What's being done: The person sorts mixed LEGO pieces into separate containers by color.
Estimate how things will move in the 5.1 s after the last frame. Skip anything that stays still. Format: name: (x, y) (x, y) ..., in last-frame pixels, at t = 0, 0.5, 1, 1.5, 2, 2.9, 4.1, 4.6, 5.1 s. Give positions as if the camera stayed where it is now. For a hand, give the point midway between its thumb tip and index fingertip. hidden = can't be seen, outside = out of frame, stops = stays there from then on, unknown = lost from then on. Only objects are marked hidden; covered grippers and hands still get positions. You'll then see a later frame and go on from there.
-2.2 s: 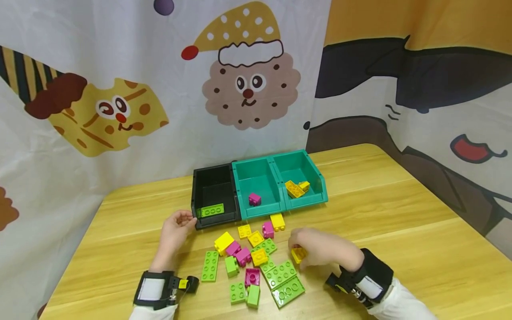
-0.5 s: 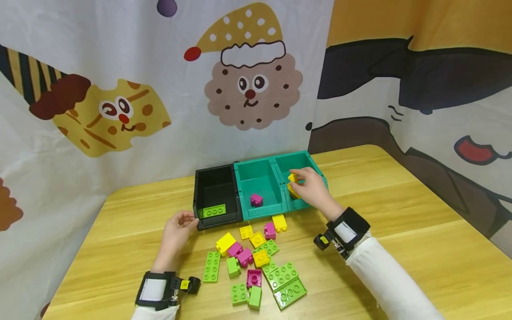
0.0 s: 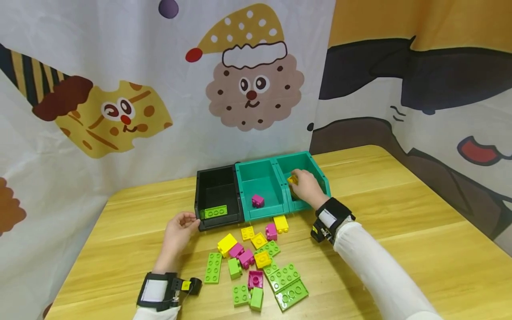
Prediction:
green 2x4 LEGO brick: (283, 276) (283, 276) (283, 276) (283, 276) (283, 276) (283, 276) (281, 280) (282, 273) (273, 251)
right hand: (294, 179) (293, 184) (296, 189) (291, 210) (281, 233) (281, 283) (285, 286) (283, 280) (272, 256)

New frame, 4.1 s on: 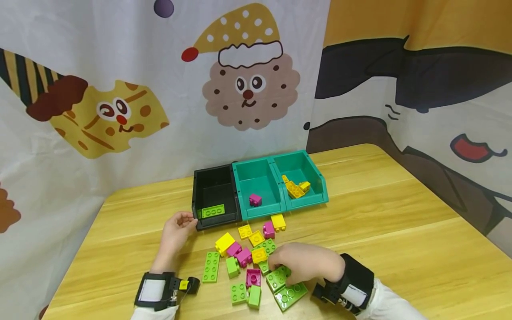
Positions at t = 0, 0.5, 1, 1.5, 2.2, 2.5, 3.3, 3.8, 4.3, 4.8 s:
green 2x4 LEGO brick: (278, 277) (279, 271) (270, 249) (242, 214) (214, 202) (211, 207) (209, 213) (212, 213) stops
right hand: (282, 284) (281, 277) (270, 254) (242, 217) (214, 203) (212, 207) (214, 219) (213, 218) (220, 226) (232, 231)

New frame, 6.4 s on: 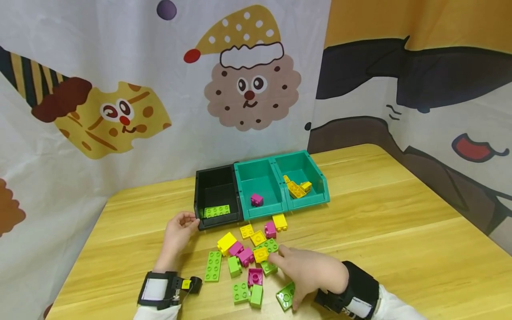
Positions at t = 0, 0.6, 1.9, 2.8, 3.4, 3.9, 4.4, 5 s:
flat green 2x4 LEGO plate: (286, 296) (286, 298) (277, 284) (246, 217) (214, 195) (214, 203) stops
right hand: (282, 291) (291, 308) (280, 292) (245, 223) (217, 202) (214, 205) (216, 212) (209, 209)

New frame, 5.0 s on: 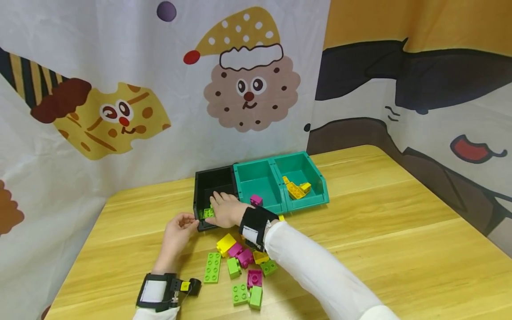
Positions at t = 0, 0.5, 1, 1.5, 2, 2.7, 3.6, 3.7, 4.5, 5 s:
small magenta LEGO brick: (270, 233) (270, 233) (270, 233) (270, 233) (269, 230) (270, 230) (269, 229) (270, 226) (269, 198) (263, 195)
right hand: (209, 210) (223, 212) (253, 214) (264, 221) (265, 229) (267, 236) (264, 234) (265, 231) (264, 202) (265, 195)

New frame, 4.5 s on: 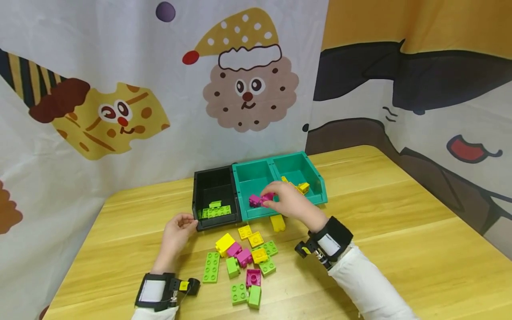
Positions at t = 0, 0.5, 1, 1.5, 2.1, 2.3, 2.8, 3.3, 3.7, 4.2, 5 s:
right hand: (263, 202) (263, 195) (262, 196) (262, 203) (256, 192) (260, 196) (273, 219) (272, 233) (276, 238) (278, 238) (280, 237)

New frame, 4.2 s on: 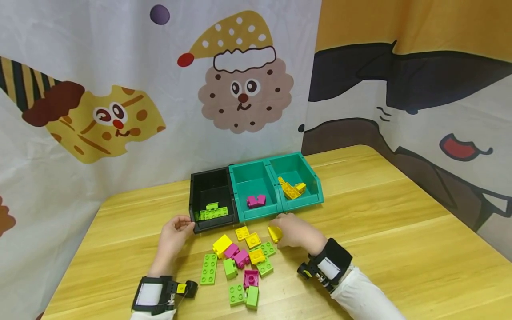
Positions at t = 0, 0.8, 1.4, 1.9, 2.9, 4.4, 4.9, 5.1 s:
bright yellow square LEGO brick: (274, 233) (275, 233) (275, 234) (279, 223) (287, 177) (291, 183) stops
right hand: (275, 238) (277, 238) (274, 241) (276, 227) (286, 177) (279, 196) (255, 229) (251, 242)

